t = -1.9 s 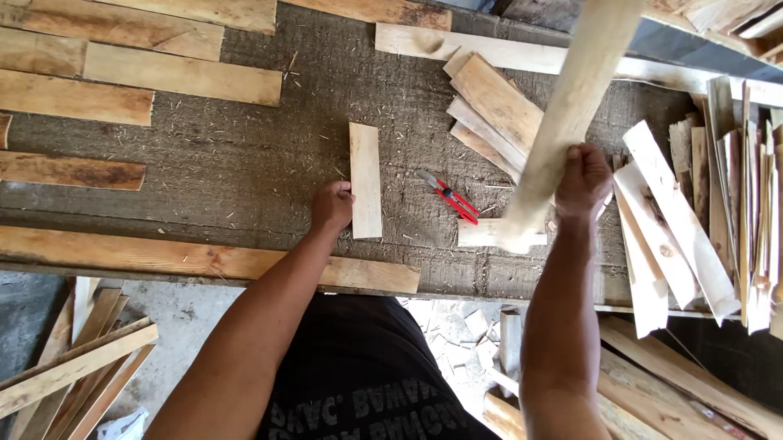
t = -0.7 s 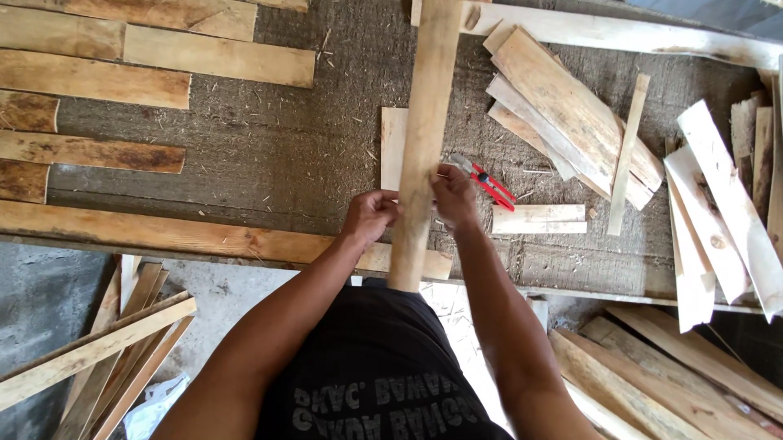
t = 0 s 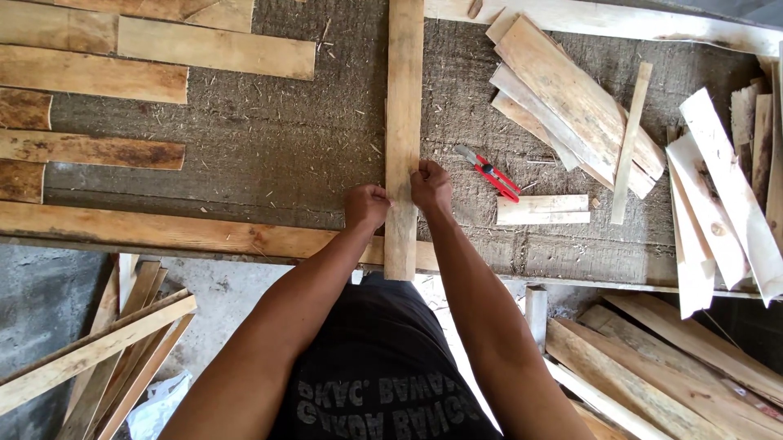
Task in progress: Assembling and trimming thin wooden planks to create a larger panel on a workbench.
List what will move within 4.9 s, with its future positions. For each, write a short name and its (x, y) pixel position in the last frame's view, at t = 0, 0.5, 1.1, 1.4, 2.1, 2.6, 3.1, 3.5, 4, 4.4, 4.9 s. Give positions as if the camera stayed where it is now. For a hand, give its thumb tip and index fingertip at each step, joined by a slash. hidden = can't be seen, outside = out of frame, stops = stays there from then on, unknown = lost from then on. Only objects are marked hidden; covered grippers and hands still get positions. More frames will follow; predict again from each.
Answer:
long tan plank with grey smudge: (404, 112) (400, 114) (401, 114) (402, 115) (318, 104) (194, 153) (194, 169) (228, 225) (224, 249) (205, 232) (219, 198)
short pale rectangular plank: hidden hidden hidden hidden (406, 149) (447, 138) (455, 143) stops
left hand: (393, 202)/(387, 199) (390, 203)/(383, 204) (392, 205)/(382, 204) (392, 204)/(384, 204) (346, 193)/(340, 190) (282, 215)/(276, 216) (309, 213)/(300, 215) (190, 221)/(188, 231) (83, 260)/(64, 241) (66, 232)/(61, 225) (60, 190)/(73, 184)
right hand: (414, 172)/(414, 167) (412, 175)/(416, 172) (410, 175)/(416, 174) (410, 174)/(415, 173) (387, 197)/(421, 152) (446, 181)/(473, 140) (346, 244)/(347, 188) (381, 250)/(369, 210) (374, 249)/(356, 215) (355, 237)/(338, 202) (379, 213)/(362, 179)

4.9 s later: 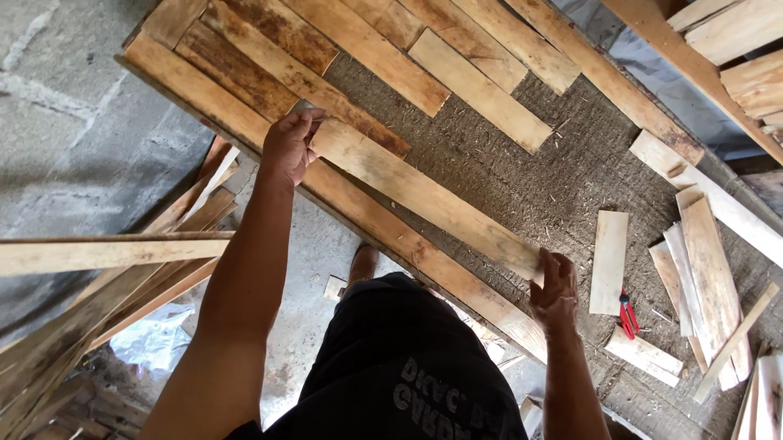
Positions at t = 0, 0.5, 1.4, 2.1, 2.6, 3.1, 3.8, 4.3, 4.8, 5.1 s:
long tan plank with grey smudge: (423, 196) (438, 188) (424, 146) (513, 246) (496, 261) (476, 176) (454, 128) (452, 130) (446, 126) (446, 127)
left hand: (310, 114)/(320, 114) (343, 116)/(344, 104) (339, 97)/(338, 102) (421, 166)/(361, 136) (358, 209)/(359, 201) (280, 192)/(253, 183) (325, 101)/(325, 72) stops
right hand: (531, 282)/(541, 250) (539, 281)/(553, 248) (535, 264)/(628, 233) (516, 270)/(535, 235) (504, 282)/(517, 246) (485, 208)/(504, 167) (466, 159)/(475, 118) (460, 160)/(472, 120) stops

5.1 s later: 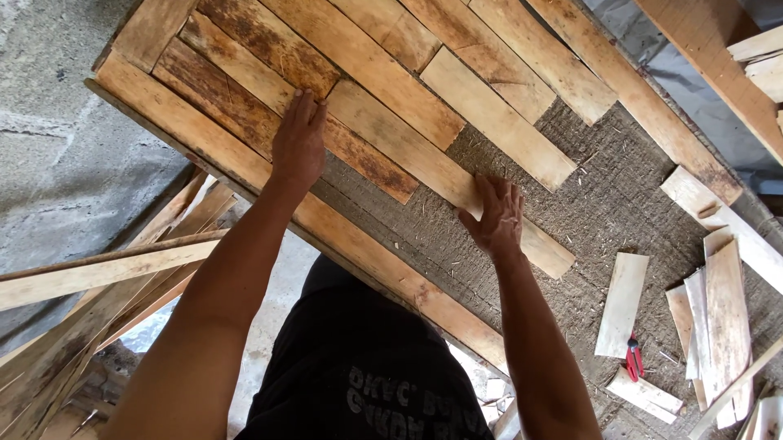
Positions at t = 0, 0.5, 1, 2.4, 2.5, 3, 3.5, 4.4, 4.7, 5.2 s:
long tan plank with grey smudge: (450, 178) (449, 179) (449, 179) (450, 185) (451, 185) (454, 186) (447, 186) (446, 185) (447, 200) (447, 200)
left hand: (315, 129)/(321, 100) (314, 131)/(319, 100) (316, 130)/(318, 99) (417, 200)/(410, 158) (417, 200)/(411, 158) (418, 199)/(414, 159) (416, 197)/(413, 159) (416, 201)/(416, 164) (416, 205)/(421, 169) (442, 250)/(438, 214)
right hand: (459, 214)/(480, 174) (454, 214)/(476, 176) (453, 215)/(477, 176) (472, 232)/(482, 219) (473, 233)/(482, 219) (476, 236)/(482, 218) (494, 253)/(521, 230) (503, 254)/(521, 231) (521, 307)/(550, 291) (599, 401)/(625, 400)

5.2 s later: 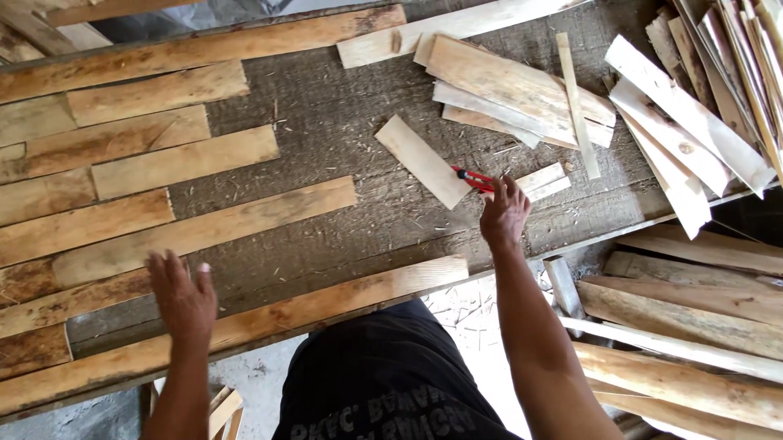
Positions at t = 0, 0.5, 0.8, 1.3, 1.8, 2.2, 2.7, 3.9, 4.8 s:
short pale rectangular plank: (422, 161) (422, 161) (422, 161) (422, 161) (422, 161) (422, 161) (411, 167) (484, 147) (484, 147)
red utility knife: (475, 180) (464, 170) (487, 169) (530, 219) (583, 192) (647, 139) (650, 126) (646, 118) (678, 90)
long pale plank with brown knot streak: (690, 114) (690, 114) (690, 114) (690, 114) (690, 114) (690, 114) (690, 114) (648, 97) (663, 112)
left hand: (203, 264)/(166, 249) (325, 302)/(297, 289) (337, 305)/(314, 290) (347, 303)/(327, 285) (405, 255)/(379, 233) (426, 220)/(393, 199) (440, 214)/(414, 190) (494, 225)/(484, 190) (529, 191)/(514, 180)
right hand: (485, 201)/(495, 176) (478, 173)/(479, 169) (497, 180)/(497, 182) (511, 245)/(517, 237) (567, 202)/(571, 200) (646, 156)/(646, 148) (650, 143)/(655, 138) (645, 138)/(656, 114) (662, 115)/(656, 107)

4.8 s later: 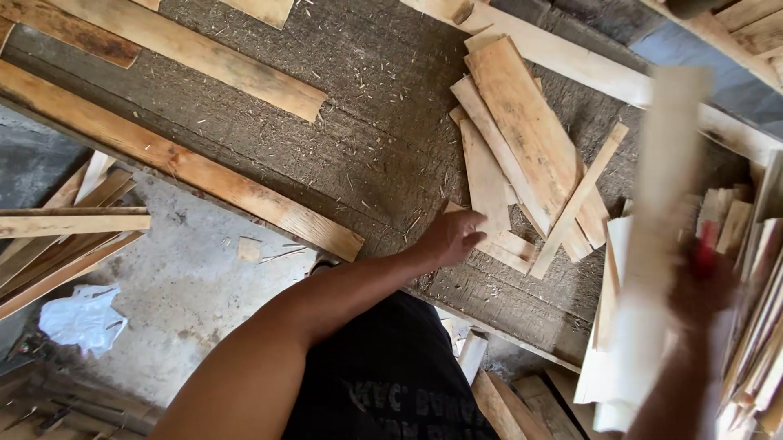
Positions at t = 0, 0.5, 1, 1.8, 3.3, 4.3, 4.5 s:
short pale rectangular plank: (485, 175) (485, 175) (485, 175) (485, 175) (485, 175) (468, 195) (461, 195)
red utility knife: (706, 248) (464, 133) (462, 191) (468, 222) (506, 199) (484, 224) (477, 228)
long pale plank with brown knot streak: (655, 244) (420, 173) (364, 126) (384, 135) (378, 146) (385, 165) (389, 160)
left hand: (484, 235)/(483, 219) (441, 217)/(444, 217) (377, 165)/(384, 163) (381, 176)/(386, 171) (376, 178)/(378, 170) (383, 194)/(389, 196) (386, 188)/(393, 185)
right hand: (675, 265)/(674, 253) (435, 175)/(440, 157) (459, 199)/(469, 198) (467, 233)/(478, 228) (488, 220)/(515, 208) (464, 243)/(487, 235) (458, 241)/(482, 237)

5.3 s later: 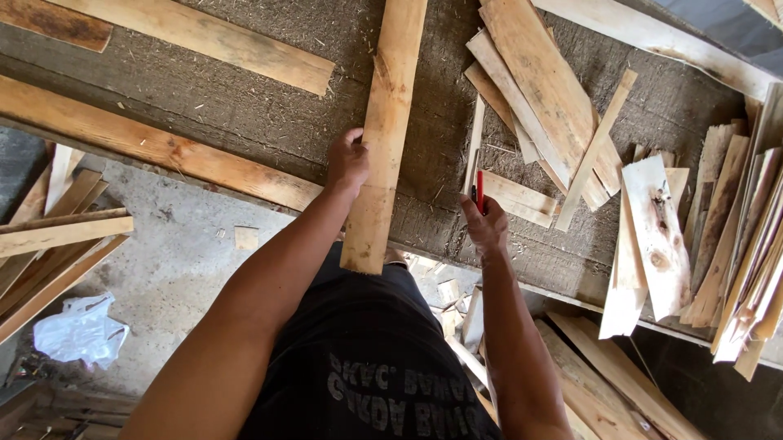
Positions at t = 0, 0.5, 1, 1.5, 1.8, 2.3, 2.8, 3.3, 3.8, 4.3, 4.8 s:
short pale rectangular plank: (473, 147) (460, 137) (409, 111) (371, 93) (375, 85) (392, 50) (391, 25) (379, 43) (385, 32) stops
red utility knife: (480, 188) (465, 181) (422, 155) (461, 155) (463, 161) (417, 104) (397, 88) (401, 97) (414, 82) stops
long pale plank with brown knot streak: (388, 116) (387, 116) (378, 107) (368, 112) stops
left hand: (365, 144)/(365, 132) (368, 151)/(358, 141) (392, 130)/(392, 125) (357, 108)/(359, 104) (356, 97)/(356, 91) (373, 56)/(373, 52) (376, 38)/(385, 49) (374, 60)/(378, 70) (383, 35)/(389, 2) (388, 56)/(402, 24) (384, 53)/(397, 28)
right hand: (460, 198)/(469, 202) (444, 190)/(454, 196) (392, 166)/(424, 161) (450, 169)/(467, 164) (456, 174)/(471, 168) (402, 109)/(410, 109) (377, 87)/(388, 84) (383, 98)/(392, 102) (393, 85)/(397, 87) stops

